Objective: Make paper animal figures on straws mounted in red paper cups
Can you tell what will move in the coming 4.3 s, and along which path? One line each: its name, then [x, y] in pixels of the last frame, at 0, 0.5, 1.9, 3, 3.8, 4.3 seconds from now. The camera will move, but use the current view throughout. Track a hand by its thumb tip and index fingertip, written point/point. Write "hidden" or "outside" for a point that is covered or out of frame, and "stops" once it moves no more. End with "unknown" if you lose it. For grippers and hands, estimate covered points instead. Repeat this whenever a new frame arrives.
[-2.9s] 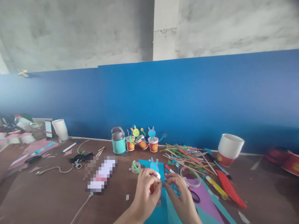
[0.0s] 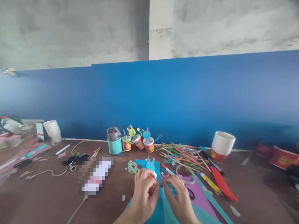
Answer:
red paper cup with blue cat figure and straw arms: [152, 184] [152, 188] [147, 186] [140, 193] stops
small blue paper circle: hidden hidden [159, 157] [159, 169] stops
left hand: [157, 184]/[160, 189] [153, 180]/[155, 183] [153, 179]/[154, 166] [157, 175]/[159, 173] [158, 176]/[161, 175] [159, 176]/[162, 177]
right hand: [163, 181]/[162, 187] [169, 179]/[167, 174] [156, 169]/[159, 160] [162, 166]/[161, 169] [162, 164]/[159, 168] [162, 166]/[159, 170]

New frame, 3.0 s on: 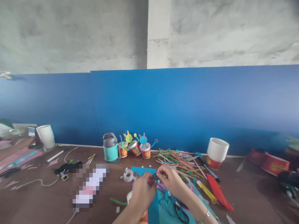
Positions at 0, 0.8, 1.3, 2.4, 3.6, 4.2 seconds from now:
red paper cup with blue cat figure and straw arms: [135, 204] [136, 205] [136, 205] [137, 207] [147, 185] [146, 185]
small blue paper circle: [156, 177] [157, 178] [158, 178] [152, 171] hidden [169, 164]
left hand: [153, 184]/[155, 181] [154, 185]/[157, 183] [155, 185]/[158, 185] [148, 175]/[149, 173] [149, 180]/[146, 172] [148, 182]/[146, 172]

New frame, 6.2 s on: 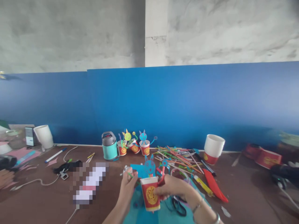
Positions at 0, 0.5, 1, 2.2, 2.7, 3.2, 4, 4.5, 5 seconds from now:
clear tape roll: [180, 175] [179, 176] [178, 176] [159, 162] [160, 166] [169, 171] [183, 178] stops
small blue paper circle: [165, 163] [168, 170] [168, 170] [168, 170] [168, 170] [168, 170] hidden hidden hidden
left hand: [138, 172]/[133, 168] [135, 173]/[132, 168] [132, 174]/[131, 165] [154, 168]/[155, 171] [151, 167]/[152, 172] [148, 162]/[150, 165] [145, 173]/[146, 167] [132, 208]/[135, 211] [150, 176]/[149, 180]
right hand: [153, 193]/[154, 192] [181, 182]/[177, 183] [183, 178]/[180, 180] [158, 168]/[161, 178] [156, 168]/[163, 178] [172, 166]/[169, 169] [155, 170]/[155, 175] [155, 169]/[157, 174] [152, 177]/[152, 180]

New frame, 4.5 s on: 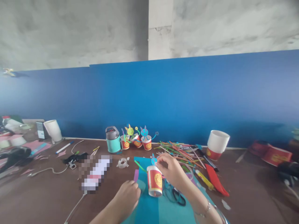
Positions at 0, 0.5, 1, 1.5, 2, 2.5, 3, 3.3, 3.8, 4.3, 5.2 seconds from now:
left hand: [135, 197]/[138, 199] [152, 168]/[151, 172] [153, 169]/[153, 173] [152, 171]/[151, 170] [152, 168]/[149, 173] [151, 168]/[148, 176] [150, 168]/[148, 174] [149, 171]/[150, 177] [149, 172]/[151, 177] [147, 171]/[147, 175] [145, 166]/[146, 168]
right hand: [157, 162]/[159, 167] [153, 169]/[154, 172] [155, 169]/[155, 173] [154, 169]/[154, 171] [153, 168]/[151, 174] [152, 168]/[153, 176] [152, 166]/[150, 169] [152, 168]/[149, 174] [152, 169]/[149, 174] [170, 157]/[169, 164] [153, 171]/[154, 174]

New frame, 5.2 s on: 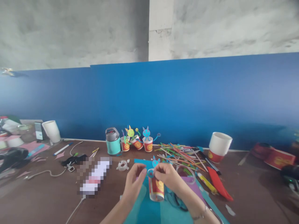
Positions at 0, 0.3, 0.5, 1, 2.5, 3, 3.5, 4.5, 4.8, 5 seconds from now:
red paper cup with blue cat figure and straw arms: [156, 187] [156, 187] [156, 187] [156, 187] [156, 187] [158, 194] [151, 180] [143, 172] [150, 172] [154, 171]
small blue paper circle: hidden hidden hidden hidden hidden [164, 167] [167, 156] [158, 146] [168, 148] [174, 151]
small blue paper circle: [150, 173] [150, 172] [151, 172] hidden [149, 172] [142, 173] hidden hidden hidden hidden
left hand: [146, 170]/[147, 171] [151, 173]/[147, 179] [150, 171]/[149, 178] [141, 164]/[142, 169] [150, 169]/[146, 179] [145, 168]/[143, 179] [141, 165]/[140, 175] [141, 164]/[145, 159] [146, 170]/[147, 161] [143, 165]/[144, 164]
right hand: [154, 174]/[156, 177] [151, 170]/[153, 175] [149, 168]/[153, 175] [154, 163]/[157, 171] [152, 167]/[152, 173] [153, 186]/[156, 178] [151, 180]/[152, 172] [156, 163]/[157, 162] [146, 173]/[150, 164] [150, 170]/[154, 164]

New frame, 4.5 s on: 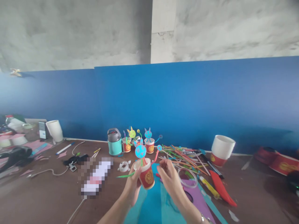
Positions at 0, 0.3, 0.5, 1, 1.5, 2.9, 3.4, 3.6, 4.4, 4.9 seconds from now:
red paper cup with blue cat figure and straw arms: [145, 174] [152, 174] [156, 173] [160, 179] [161, 177] [177, 183] stops
small blue paper circle: [159, 148] [170, 150] [175, 153] [182, 161] [179, 162] [188, 162] [184, 159] [184, 159] [185, 159] [187, 160]
small blue paper circle: hidden hidden hidden hidden hidden [139, 168] [148, 175] stops
left hand: [142, 166]/[146, 160] [147, 171]/[149, 163] [144, 167]/[145, 166] [139, 164]/[138, 159] [139, 165]/[139, 166] [141, 166]/[139, 166] [149, 171]/[146, 169] [150, 171]/[147, 171] [149, 171]/[149, 170] [149, 170]/[149, 169]
right hand: [157, 165]/[158, 164] [147, 175]/[151, 166] [152, 172]/[155, 166] [156, 177]/[161, 171] [160, 171]/[158, 172] [155, 173]/[151, 179] stops

